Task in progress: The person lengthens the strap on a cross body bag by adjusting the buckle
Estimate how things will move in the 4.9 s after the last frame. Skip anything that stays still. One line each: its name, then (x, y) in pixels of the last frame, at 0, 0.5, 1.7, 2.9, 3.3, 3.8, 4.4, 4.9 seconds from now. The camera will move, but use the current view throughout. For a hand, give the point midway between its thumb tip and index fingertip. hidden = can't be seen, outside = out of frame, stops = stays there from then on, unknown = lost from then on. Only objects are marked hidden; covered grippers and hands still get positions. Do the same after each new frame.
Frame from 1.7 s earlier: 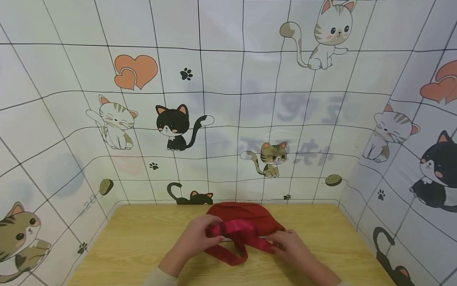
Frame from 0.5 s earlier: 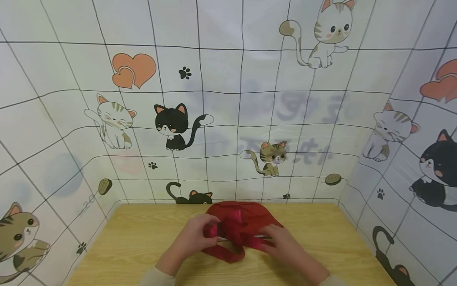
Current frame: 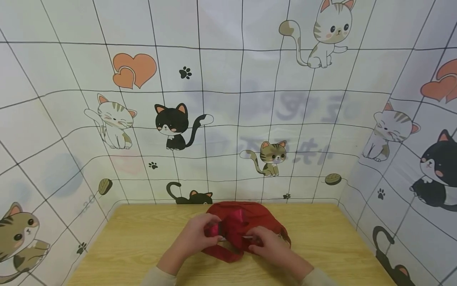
left hand: (224, 231) (222, 230) (218, 228) (217, 227) stops
right hand: (250, 242) (251, 237) (240, 238) (244, 234) (257, 236) (255, 237) (230, 229) (241, 225)

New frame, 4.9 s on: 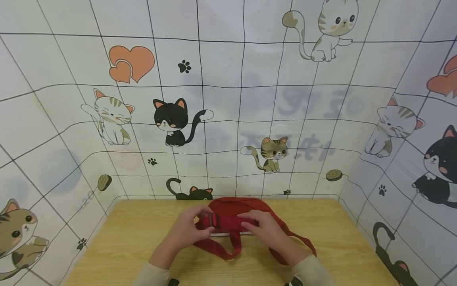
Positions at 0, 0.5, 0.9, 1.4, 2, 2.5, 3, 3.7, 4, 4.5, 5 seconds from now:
left hand: (215, 223) (222, 226) (226, 228) (220, 229) (223, 228) (221, 230) (226, 230) (230, 233) (227, 234) stops
right hand: (241, 221) (241, 226) (227, 228) (234, 229) (228, 231) (230, 231) (229, 231) (229, 232) (235, 229) (233, 233) (237, 225)

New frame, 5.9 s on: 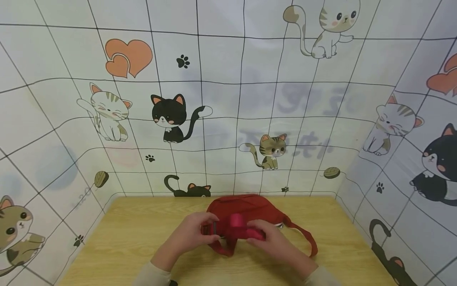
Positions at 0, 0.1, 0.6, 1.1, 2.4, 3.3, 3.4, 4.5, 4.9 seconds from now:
right hand: (249, 235) (251, 234) (257, 236) (234, 235) (241, 239) (228, 231) (229, 231) (246, 230) (222, 227)

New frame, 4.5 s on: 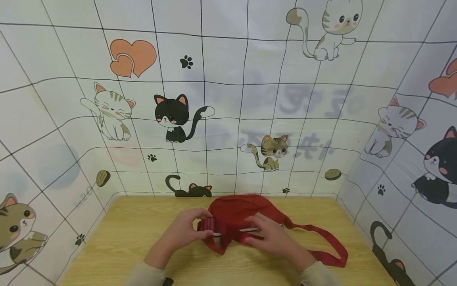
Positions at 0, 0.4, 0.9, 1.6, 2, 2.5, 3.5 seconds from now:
left hand: (215, 227) (221, 228) (217, 232) (211, 229) (199, 224) (193, 228) (188, 241)
right hand: (247, 231) (223, 227) (224, 230) (229, 227) (241, 223) (244, 228) (238, 245)

